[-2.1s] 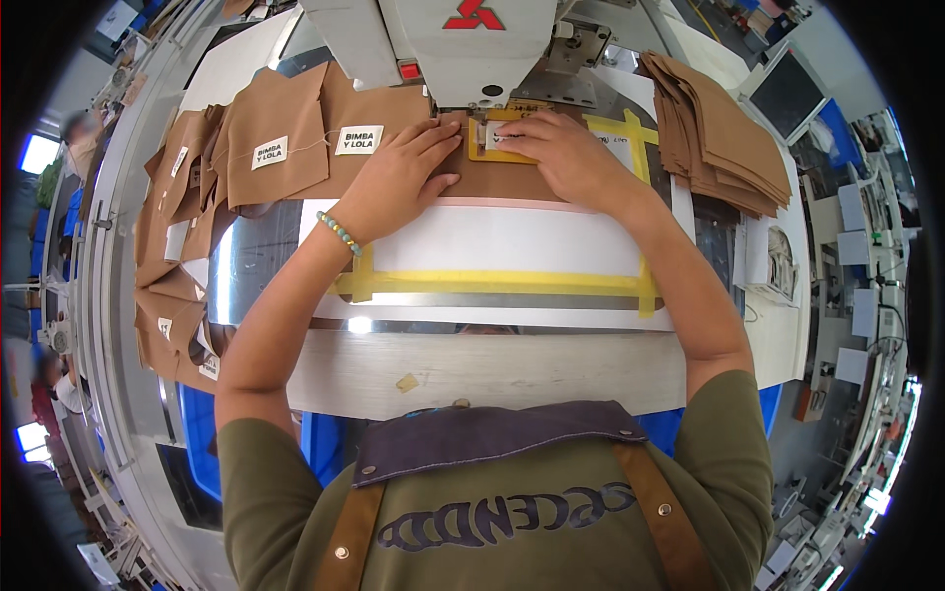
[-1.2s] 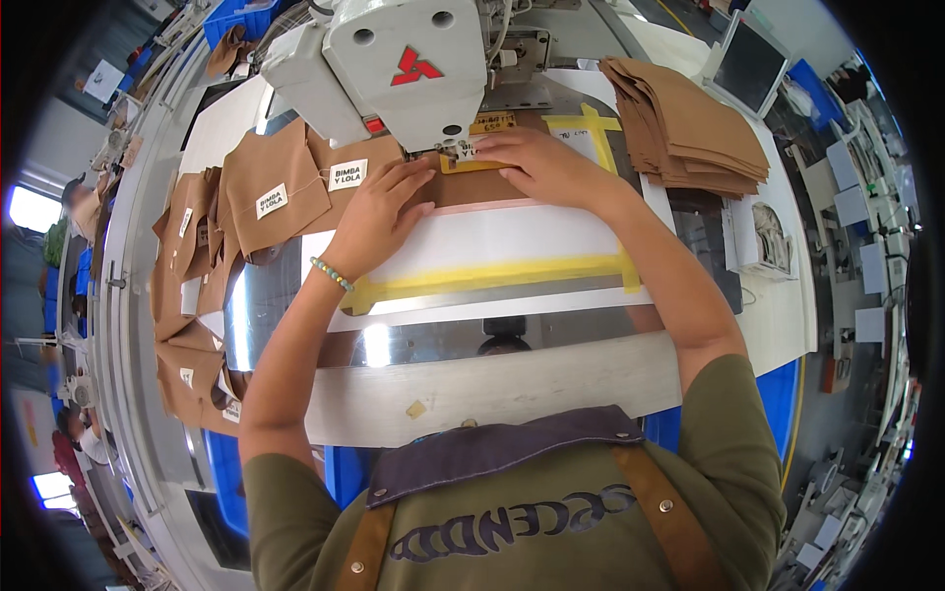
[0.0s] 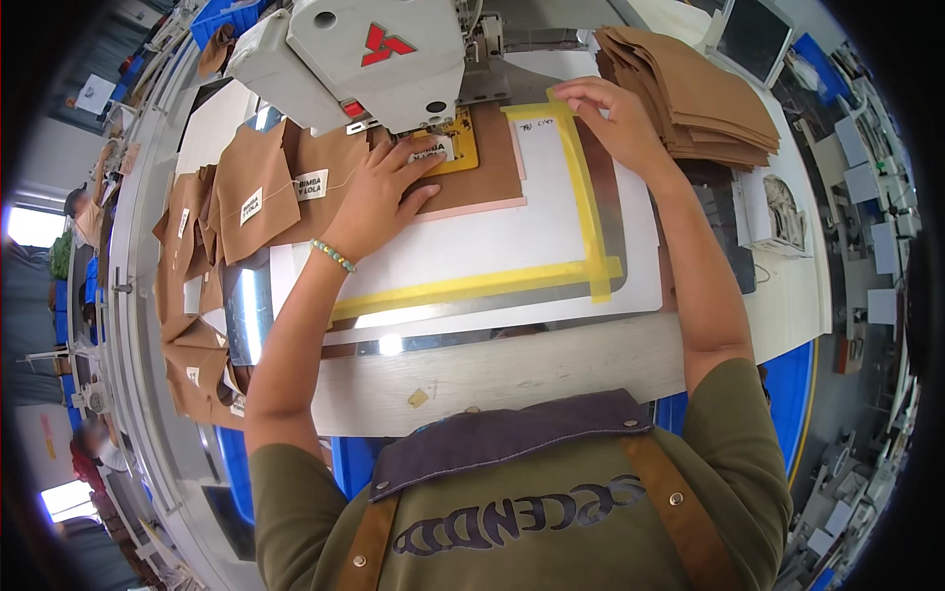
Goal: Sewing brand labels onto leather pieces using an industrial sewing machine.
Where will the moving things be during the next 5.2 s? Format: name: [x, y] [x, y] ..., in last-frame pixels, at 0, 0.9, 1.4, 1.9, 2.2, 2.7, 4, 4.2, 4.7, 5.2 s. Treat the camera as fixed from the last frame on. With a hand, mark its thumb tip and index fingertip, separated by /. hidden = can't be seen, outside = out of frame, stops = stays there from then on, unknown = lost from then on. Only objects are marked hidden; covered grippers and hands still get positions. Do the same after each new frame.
brown leather piece with brand label: [436, 163] [433, 149] [427, 150] [446, 147] [472, 151] [450, 190] [320, 231] stops
brown leather piece with brand label: [322, 180] [322, 180] [322, 180] [322, 180] [322, 180] [335, 194] [267, 355] stops
brown leather piece with brand label: [255, 195] [255, 195] [255, 195] [255, 195] [255, 195] [255, 195] [207, 242] [221, 246] [215, 368] [215, 368]
bunch of labelled brown leather pieces: [189, 273] [189, 273] [189, 273] [189, 273] [189, 273] [189, 273] [189, 273] [189, 309] [240, 403] [295, 472]
left hand: [426, 189]/[437, 159] [425, 183]/[428, 145] [370, 195]/[373, 152] [370, 189]/[385, 168] [400, 188]/[412, 172] [383, 249]/[387, 236] [224, 251]/[215, 254] [219, 218]/[207, 205] [234, 359]/[226, 390] [288, 499]/[280, 503]
right hand: [573, 103]/[558, 95] [569, 110]/[556, 104] [506, 177]/[502, 151] [508, 191]/[518, 161] [556, 181]/[548, 166] [555, 224]/[550, 221] [576, 245]/[559, 227] [589, 238]/[574, 224] [604, 227]/[584, 206] [595, 224]/[572, 205]

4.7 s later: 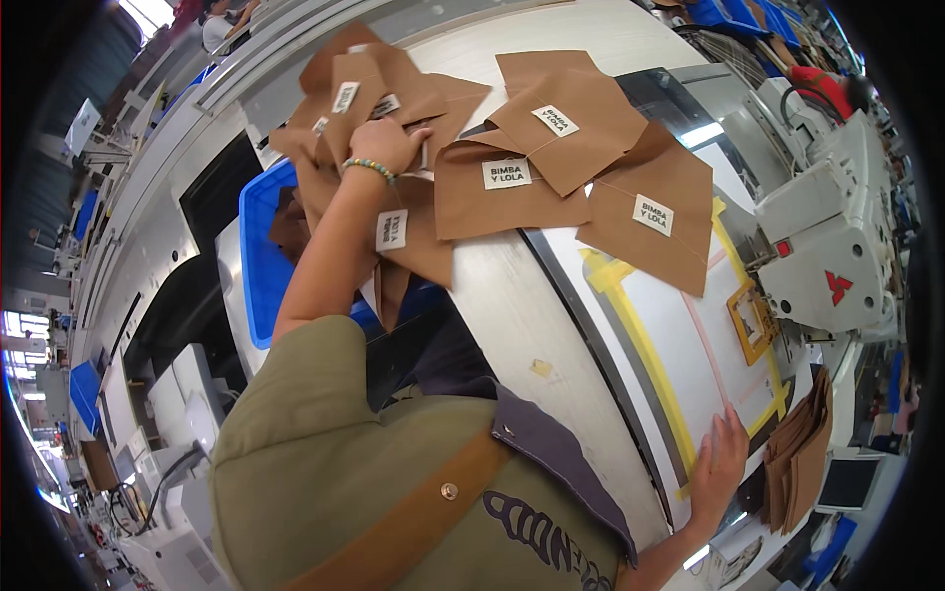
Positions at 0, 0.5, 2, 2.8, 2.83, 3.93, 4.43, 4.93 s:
bunch of labelled brown leather pieces: [362, 148] [308, 233] [303, 237] [406, 242] stops
left hand: [432, 132]/[383, 130] [280, 239]/[271, 233] [246, 185]/[249, 175] [330, 236]/[329, 217] [339, 225]/[338, 201] [649, 474]/[662, 487] [636, 474]/[649, 486] [630, 474]/[644, 487]
right hand: [711, 444]/[719, 422] [710, 436]/[717, 412] [718, 433]/[727, 409] [686, 421]/[703, 395] [687, 419]/[703, 396] [735, 556]/[739, 556] [725, 546]/[747, 527] [726, 546]/[748, 526]

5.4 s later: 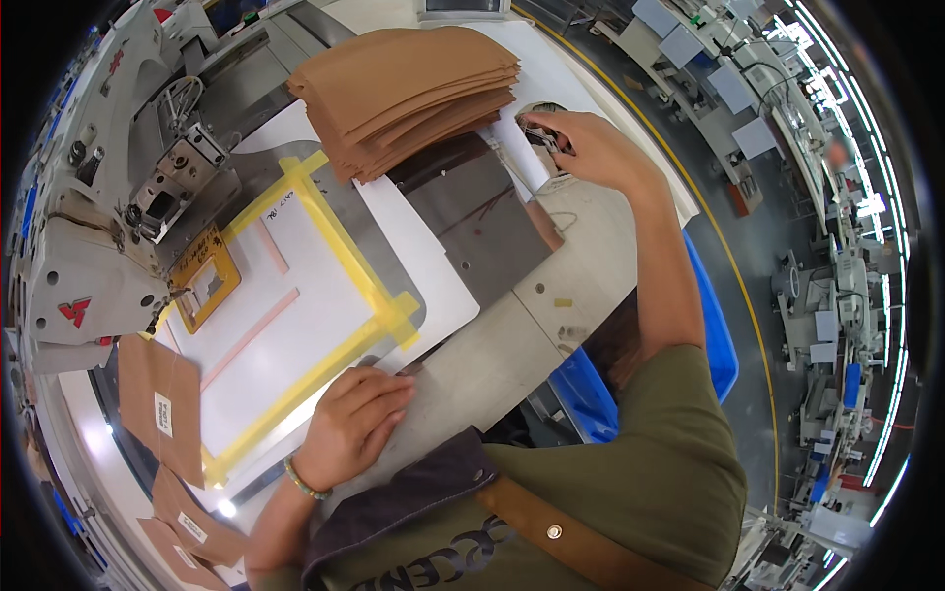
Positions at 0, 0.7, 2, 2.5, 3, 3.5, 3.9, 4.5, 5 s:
stack of white brand labels: [543, 133] [543, 133] [472, 138] [286, 308] [257, 323] [257, 323] [256, 321] [242, 319] [250, 318]
left hand: [397, 414]/[408, 392] [398, 416]/[407, 395] [399, 388]/[401, 334] [219, 291]/[293, 244] [182, 323]/[252, 261] [185, 330]/[245, 268] [182, 329]/[242, 267] [196, 322]/[227, 270] [239, 319]/[239, 269]
right hand: [561, 155]/[524, 118] [556, 160]/[531, 125] [493, 126]/[481, 76] [291, 340]/[254, 281] [288, 349]/[244, 302] [288, 345]/[249, 317] [283, 297]/[267, 258] [281, 310]/[265, 272] [276, 326]/[261, 291]

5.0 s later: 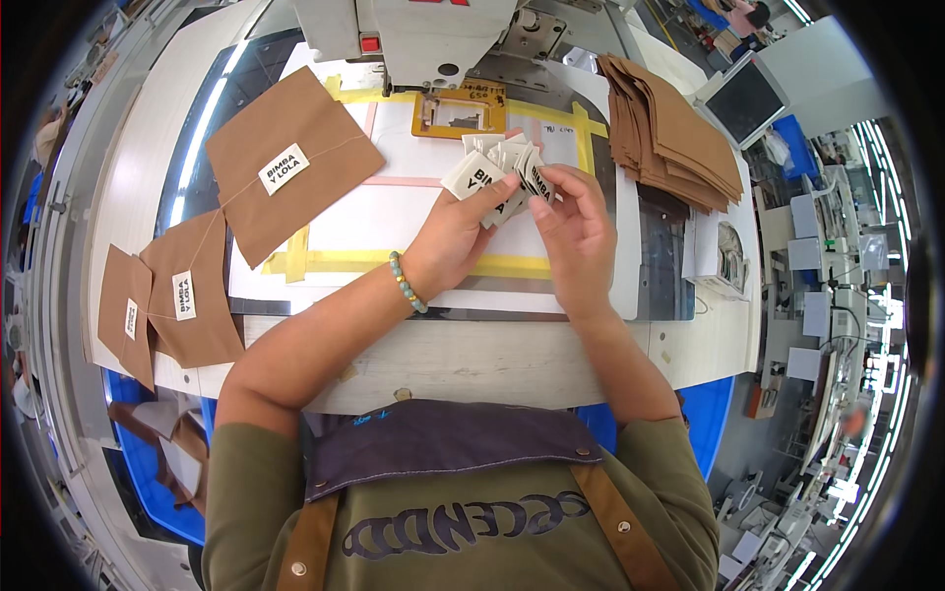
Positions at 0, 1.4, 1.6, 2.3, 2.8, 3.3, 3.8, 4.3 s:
stack of white brand labels: [498, 176] [521, 227] [521, 236] [487, 187] [464, 218] [464, 208] [460, 225] [456, 229]
left hand: [510, 168]/[516, 136] [530, 236]/[547, 209] [534, 253]/[550, 235] [524, 190]/[518, 151] [451, 164]/[462, 166] [447, 244]/[451, 160] [448, 259]/[466, 175] [450, 267]/[460, 188]
right hand: [531, 203]/[540, 169] [509, 241]/[522, 172] [495, 263]/[498, 194] [499, 221]/[501, 182] [460, 230]/[450, 190] [488, 229]/[494, 179] [481, 252]/[484, 200] [478, 266]/[475, 194]

